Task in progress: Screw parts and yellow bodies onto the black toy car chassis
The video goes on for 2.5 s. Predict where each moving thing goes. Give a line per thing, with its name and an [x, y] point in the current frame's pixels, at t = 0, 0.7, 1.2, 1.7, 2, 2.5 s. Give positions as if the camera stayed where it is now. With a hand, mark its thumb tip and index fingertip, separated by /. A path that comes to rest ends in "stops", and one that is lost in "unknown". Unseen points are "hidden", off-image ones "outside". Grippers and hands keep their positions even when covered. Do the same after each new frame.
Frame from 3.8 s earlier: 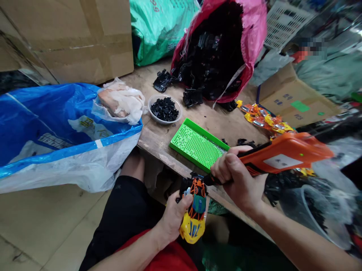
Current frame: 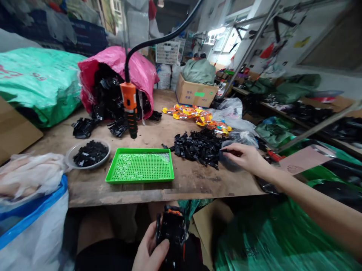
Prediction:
black toy car with yellow and orange body: [172, 237] [167, 249] [169, 248] [169, 249] [169, 252] [168, 249]
small black plastic part: hidden [174, 201] [162, 213] [161, 217] [162, 218] [165, 207]
left hand: [169, 235]/[165, 222] [165, 237]/[163, 224] [166, 240]/[163, 222] [166, 244]/[163, 224] [167, 247]/[164, 227] [165, 237]/[160, 223]
right hand: [224, 154]/[221, 151] [181, 201]/[178, 202] [168, 218]/[166, 219] [167, 220]/[166, 222] [169, 222]/[170, 226] [166, 220]/[162, 205]

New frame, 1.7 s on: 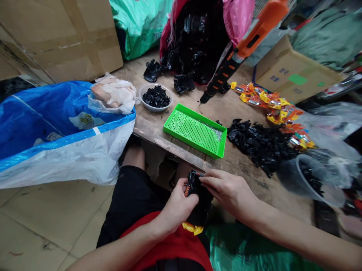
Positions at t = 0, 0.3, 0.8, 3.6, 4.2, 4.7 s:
black toy car with yellow and orange body: [197, 202] [196, 204] [198, 202] hidden [204, 211] [203, 213]
small black plastic part: [198, 177] [196, 178] [206, 173] hidden hidden hidden
small black plastic part: hidden hidden hidden [241, 163] [215, 182] [212, 183]
right hand: [204, 183]/[200, 183] [203, 185]/[201, 188] [203, 182]/[204, 168] [248, 166]/[240, 166] [220, 185]/[214, 183] [217, 187]/[211, 186]

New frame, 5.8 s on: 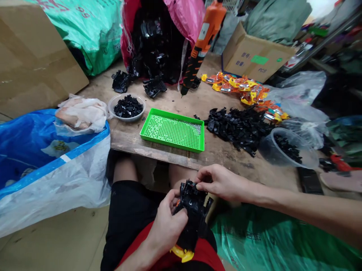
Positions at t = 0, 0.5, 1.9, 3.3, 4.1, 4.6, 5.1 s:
black toy car with yellow and orange body: [189, 219] [188, 220] [185, 224] [187, 222] [185, 225] [186, 226] [179, 219]
small black plastic part: [193, 184] [191, 185] [193, 189] [194, 188] [191, 191] [190, 192] [185, 186]
left hand: [190, 209]/[190, 197] [188, 208]/[188, 198] [181, 213]/[185, 203] [186, 211]/[187, 201] [186, 215]/[186, 205] [186, 213]/[186, 206] [177, 207]/[178, 198]
right hand: [198, 187]/[196, 189] [195, 186]/[193, 188] [195, 193]/[195, 193] [198, 189]/[195, 191] [197, 192]/[194, 194] [196, 193]/[192, 194] [190, 187]/[183, 181]

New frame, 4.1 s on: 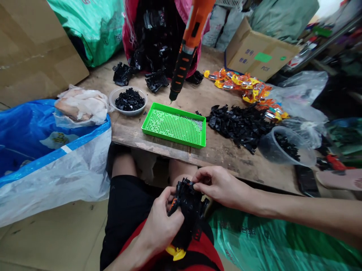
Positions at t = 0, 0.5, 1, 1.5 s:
black toy car with yellow and orange body: [186, 217] [186, 218] [179, 211] [167, 195]
small black plastic part: [191, 184] [190, 186] [185, 180] [172, 165]
left hand: [186, 207]/[186, 198] [186, 206]/[186, 199] [178, 200]/[178, 191] [149, 179]/[166, 179]
right hand: [197, 186]/[194, 188] [196, 187]/[192, 188] [190, 181]/[183, 175] [176, 169]/[168, 163]

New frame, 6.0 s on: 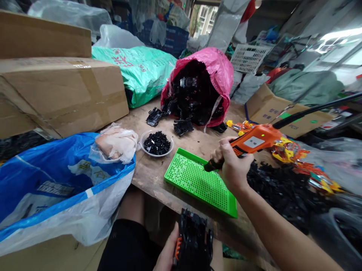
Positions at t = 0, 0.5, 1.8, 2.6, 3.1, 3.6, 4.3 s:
orange and black electric screwdriver: [242, 147] hidden [231, 231] [224, 236] [224, 227] [227, 228] [286, 174]
right hand: [221, 139]/[225, 142] [230, 193]/[239, 202] [212, 197]/[220, 203] [211, 201]/[218, 210] [208, 196]/[215, 200] [208, 197]/[217, 203] [235, 168]/[240, 162]

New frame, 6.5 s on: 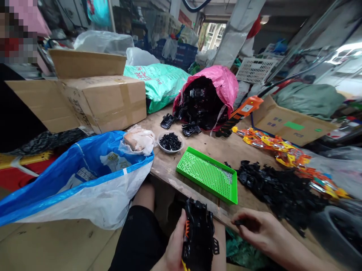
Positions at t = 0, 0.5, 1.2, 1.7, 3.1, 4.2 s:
black toy car with yellow and orange body: [198, 237] [199, 241] [202, 243] [202, 243] [198, 242] hidden
orange and black electric screwdriver: [239, 115] [239, 115] [239, 115] [239, 115] [239, 115] [229, 116]
small black plastic part: [236, 224] [239, 222] [201, 206] [200, 205] hidden hidden
right hand: [238, 223]/[234, 228] [242, 222]/[237, 226] [210, 215]/[202, 213] [205, 213]/[200, 216] [234, 159]/[241, 154] [214, 125]/[218, 115]

